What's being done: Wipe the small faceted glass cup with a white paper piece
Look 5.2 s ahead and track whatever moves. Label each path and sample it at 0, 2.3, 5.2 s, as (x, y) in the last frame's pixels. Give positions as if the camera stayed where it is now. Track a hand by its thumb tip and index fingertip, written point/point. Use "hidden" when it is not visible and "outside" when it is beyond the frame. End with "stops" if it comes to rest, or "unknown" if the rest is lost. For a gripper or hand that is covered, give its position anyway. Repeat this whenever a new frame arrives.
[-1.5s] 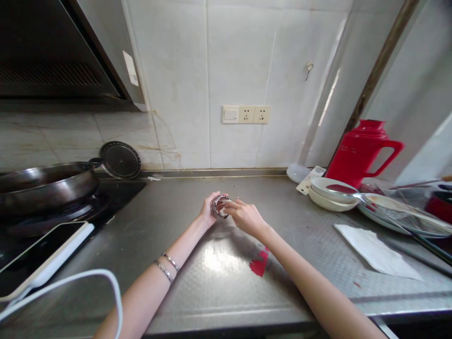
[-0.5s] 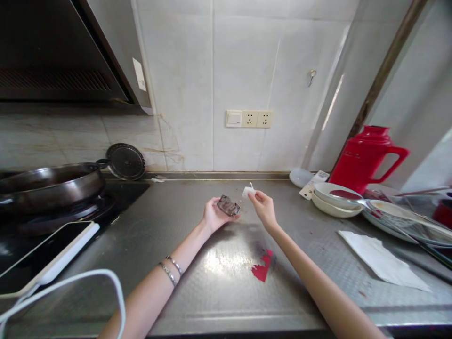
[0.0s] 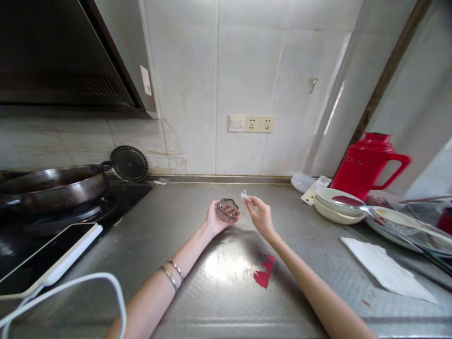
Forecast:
small faceted glass cup: (227, 210) (231, 223) (221, 206)
small white paper piece: (245, 197) (228, 209) (228, 208)
left hand: (222, 202)/(230, 204) (233, 210)/(241, 224) (219, 201)/(227, 200)
right hand: (247, 201)/(244, 201) (234, 210)/(227, 210) (241, 215)/(227, 210)

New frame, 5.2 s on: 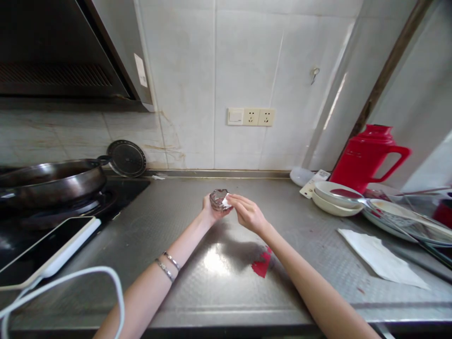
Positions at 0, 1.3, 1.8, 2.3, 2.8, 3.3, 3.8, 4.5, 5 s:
small faceted glass cup: (220, 200) hidden (226, 205) (230, 211) (228, 206) (222, 202) (219, 200) (225, 202) (229, 214)
small white paper piece: (226, 201) (215, 209) (218, 204) (227, 199) (231, 197) (229, 197) (222, 205) (218, 207) (223, 204)
right hand: (239, 207)/(225, 203) (227, 217)/(213, 211) (228, 211)/(217, 203) (236, 205)/(225, 200) (239, 200)/(230, 196) (238, 202)/(228, 198) (232, 212)/(220, 207) (229, 214)/(217, 208) (234, 208)/(221, 203)

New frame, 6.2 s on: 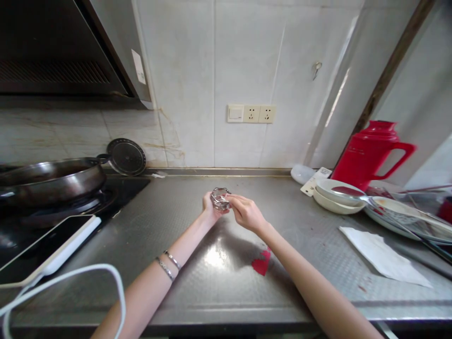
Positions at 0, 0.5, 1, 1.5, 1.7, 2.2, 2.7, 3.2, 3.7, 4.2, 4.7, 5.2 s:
small faceted glass cup: (220, 199) (224, 202) (228, 205) (226, 203) (225, 203) (228, 202) (237, 196) (230, 196) (229, 205) stops
small white paper piece: (227, 198) (212, 207) (230, 191) (239, 192) (237, 195) (240, 198) (242, 187) (240, 187) (237, 186) (224, 198) stops
right hand: (234, 206)/(222, 201) (225, 214)/(211, 207) (238, 196)/(229, 191) (240, 190)/(236, 192) (237, 197)/(232, 197) (235, 199)/(232, 197) (240, 194)/(238, 188) (240, 188)/(237, 193) (240, 188)/(236, 190) (233, 203)/(222, 197) stops

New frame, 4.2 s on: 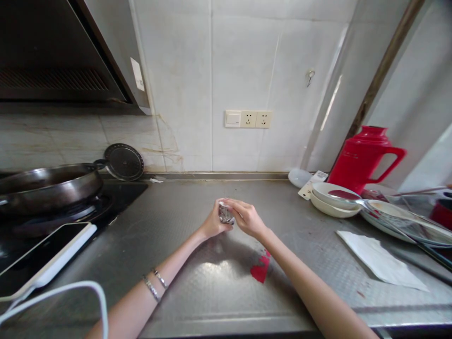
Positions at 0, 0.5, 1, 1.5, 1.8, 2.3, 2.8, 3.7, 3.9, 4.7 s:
small white paper piece: (222, 203) (223, 203) (223, 201) (226, 197) (223, 201) (230, 196) (225, 199) (225, 199) (222, 201) (221, 202)
right hand: (231, 209)/(221, 203) (231, 209)/(221, 204) (231, 208)/(221, 203) (235, 202)/(227, 197) (233, 209)/(222, 202) (238, 200)/(231, 199) (235, 206)/(226, 201) (233, 204)/(225, 201) (233, 208)/(222, 204) (231, 209)/(220, 206)

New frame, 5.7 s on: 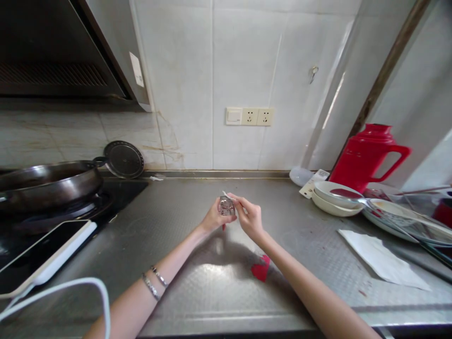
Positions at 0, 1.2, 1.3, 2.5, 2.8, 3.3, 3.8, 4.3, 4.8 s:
left hand: (238, 217)/(230, 203) (235, 215)/(226, 205) (236, 219)/(228, 205) (240, 218)/(233, 208) (238, 212)/(236, 207) (236, 208)/(231, 200) (242, 226)/(229, 195) (239, 222)/(230, 204) (238, 222)/(230, 198)
right hand: (235, 203)/(227, 198) (237, 201)/(228, 196) (240, 195)/(233, 191) (235, 200)/(228, 199) (234, 206)/(224, 203) (241, 194)/(235, 192) (238, 195)/(232, 195) (233, 204)/(224, 200) (231, 209)/(222, 207)

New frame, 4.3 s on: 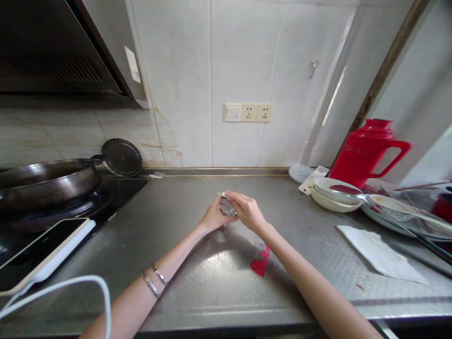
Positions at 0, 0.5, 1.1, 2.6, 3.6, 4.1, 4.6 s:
small faceted glass cup: (227, 206) (225, 206) (228, 206) (226, 200) (225, 202) (226, 201) (222, 196)
small white paper piece: (222, 195) (222, 201) (225, 194) (236, 192) (223, 197) (228, 197) (219, 202)
left hand: (239, 219)/(229, 201) (237, 219)/(229, 195) (239, 219)/(231, 198) (238, 209)/(228, 197) (235, 211)/(227, 200) (236, 211)/(228, 200) (233, 204)/(227, 199)
right hand: (232, 201)/(223, 197) (230, 205)/(220, 204) (233, 199)/(224, 196) (241, 191)/(235, 189) (234, 202)/(225, 197) (234, 200)/(227, 195) (231, 207)/(222, 201)

